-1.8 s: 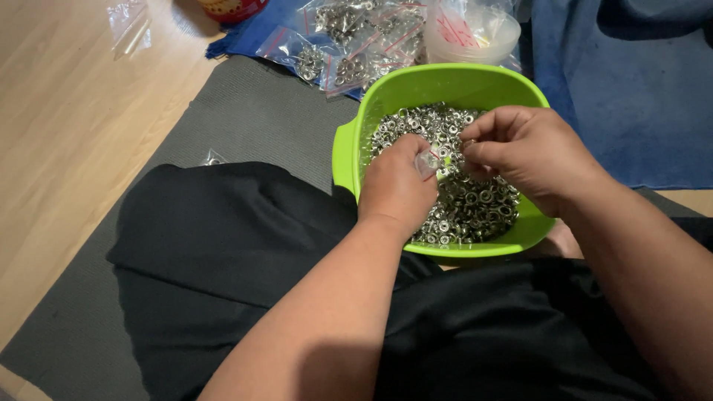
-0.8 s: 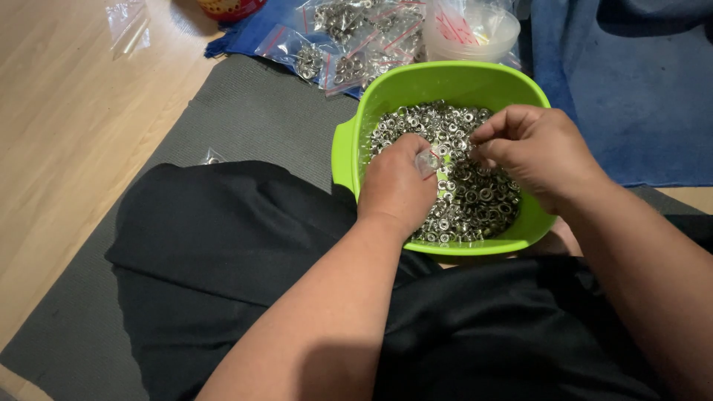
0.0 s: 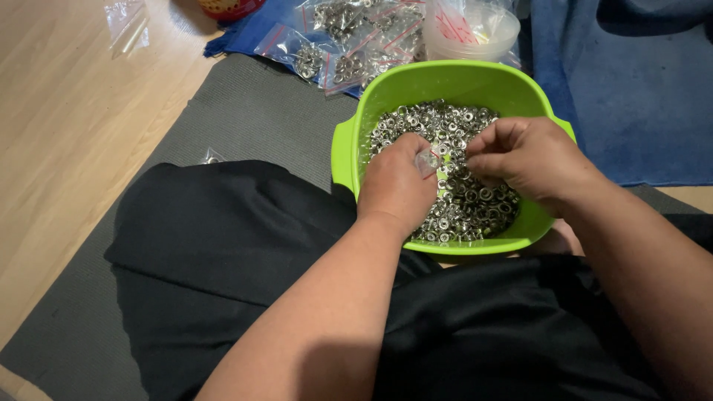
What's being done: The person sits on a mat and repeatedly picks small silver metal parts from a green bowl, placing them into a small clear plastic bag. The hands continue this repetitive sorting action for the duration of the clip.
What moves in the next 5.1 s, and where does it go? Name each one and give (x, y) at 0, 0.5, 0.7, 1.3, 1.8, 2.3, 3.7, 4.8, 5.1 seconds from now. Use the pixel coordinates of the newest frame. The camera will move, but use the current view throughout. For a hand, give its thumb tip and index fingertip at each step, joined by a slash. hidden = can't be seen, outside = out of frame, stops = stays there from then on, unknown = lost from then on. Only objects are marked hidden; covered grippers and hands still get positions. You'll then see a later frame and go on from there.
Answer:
small clear plastic bag: (427, 163) (428, 165) (427, 167) (421, 155) (415, 145) (415, 146) (420, 153) (417, 146) (418, 147)
left hand: (426, 179)/(426, 155) (425, 184)/(429, 162) (428, 185)/(430, 161) (453, 198)/(454, 154) (426, 153)/(415, 136) (426, 157)/(417, 139) (428, 166)/(418, 148) (425, 158)/(415, 143) (425, 158)/(416, 140)
right hand: (475, 166)/(473, 157) (437, 165)/(439, 160) (433, 166)/(432, 160) (440, 182)/(449, 196) (433, 179)/(421, 165) (446, 184)/(440, 178) (476, 153)/(460, 147) (453, 169)/(451, 158) (469, 160)/(461, 151)

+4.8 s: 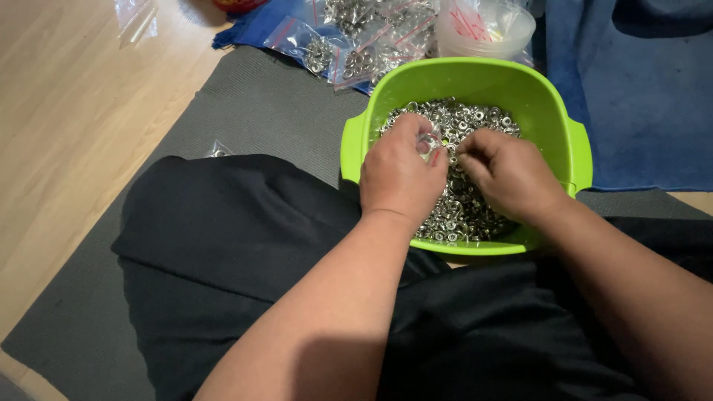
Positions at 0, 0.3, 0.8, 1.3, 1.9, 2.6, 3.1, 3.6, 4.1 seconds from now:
small clear plastic bag: (429, 143) (430, 143) (431, 144) (435, 155) (436, 154) (432, 157) (435, 155) (436, 157) (430, 147)
left hand: (436, 155)/(427, 139) (437, 155)/(428, 137) (438, 158)/(430, 141) (440, 171)/(431, 147) (439, 172)/(431, 149) (438, 172)/(430, 150) (442, 172)/(433, 150) (441, 173)/(431, 151) (437, 156)/(427, 138)
right hand: (464, 167)/(462, 156) (480, 158)/(472, 149) (482, 153)/(475, 137) (468, 151)/(460, 137) (476, 176)/(469, 163) (458, 185)/(453, 171) (466, 182)/(464, 173) (492, 161)/(476, 149) (456, 197)/(437, 176)

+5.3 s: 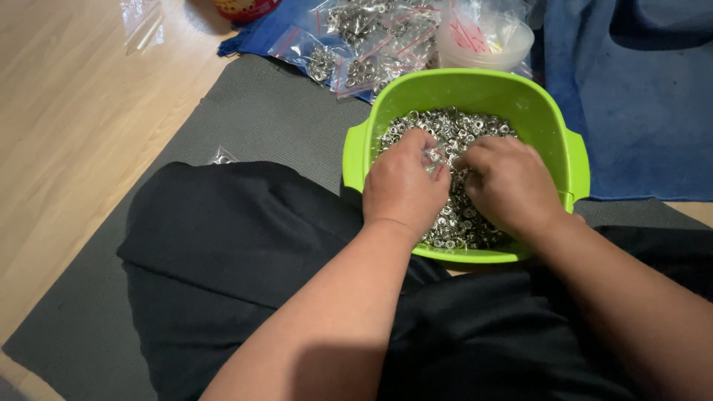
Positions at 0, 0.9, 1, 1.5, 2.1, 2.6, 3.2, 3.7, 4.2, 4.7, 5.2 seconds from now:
right hand: (472, 179)/(460, 169) (477, 170)/(472, 160) (476, 169)/(471, 162) (473, 162)/(470, 149) (462, 144)/(454, 137) (497, 166)/(483, 159) (474, 170)/(469, 155) (486, 165)/(472, 155) (454, 171)/(442, 160) (466, 154)/(455, 142) (465, 170)/(445, 150)

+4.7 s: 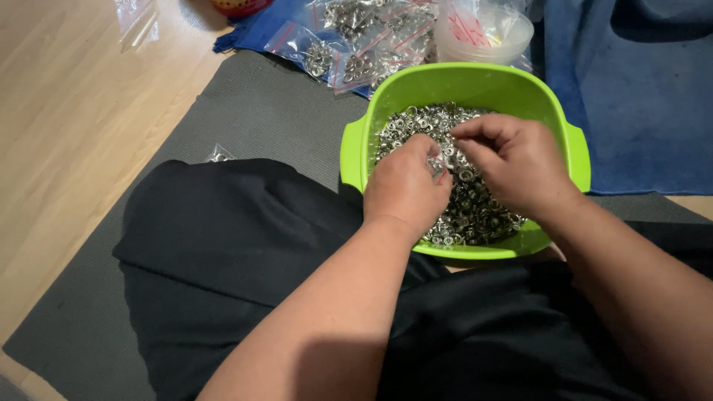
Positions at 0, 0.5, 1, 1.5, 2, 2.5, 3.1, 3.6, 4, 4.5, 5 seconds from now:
right hand: (465, 150)/(453, 138) (464, 166)/(444, 146) (472, 163)/(468, 152) (475, 160)/(466, 149) (448, 158)/(440, 148) (461, 141)/(454, 135) (492, 154)/(477, 151) (481, 153)/(480, 145) (462, 157)/(465, 156) (469, 138)/(464, 135) (499, 145)/(481, 142)

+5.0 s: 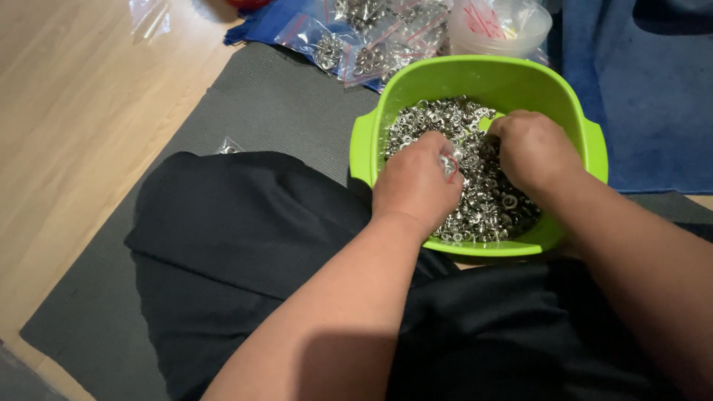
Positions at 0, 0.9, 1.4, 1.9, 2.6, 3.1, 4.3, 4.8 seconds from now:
right hand: (511, 139)/(492, 136) (479, 141)/(472, 138) (443, 165)/(441, 160) (448, 159)/(442, 156) (509, 152)/(504, 152) (500, 146)/(493, 134) (446, 170)/(443, 162) (456, 148)/(451, 152)

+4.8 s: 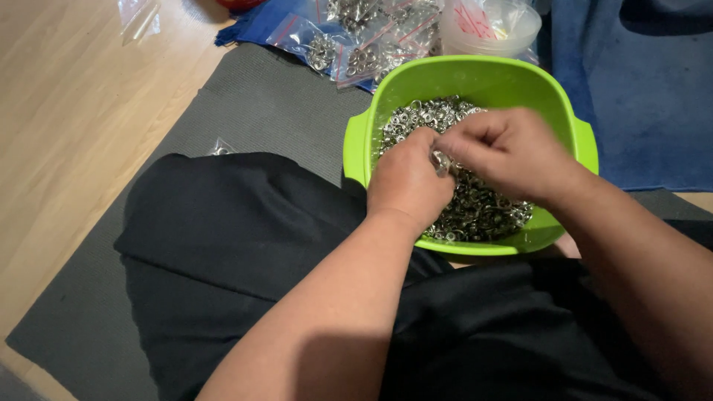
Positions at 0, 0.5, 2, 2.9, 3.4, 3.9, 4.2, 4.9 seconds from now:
right hand: (450, 148)/(445, 151) (504, 153)/(492, 154) (438, 163)/(430, 139) (489, 137)/(472, 117) (483, 156)/(481, 142) (484, 141)/(489, 136) (490, 142)/(491, 134) (445, 167)/(431, 156)

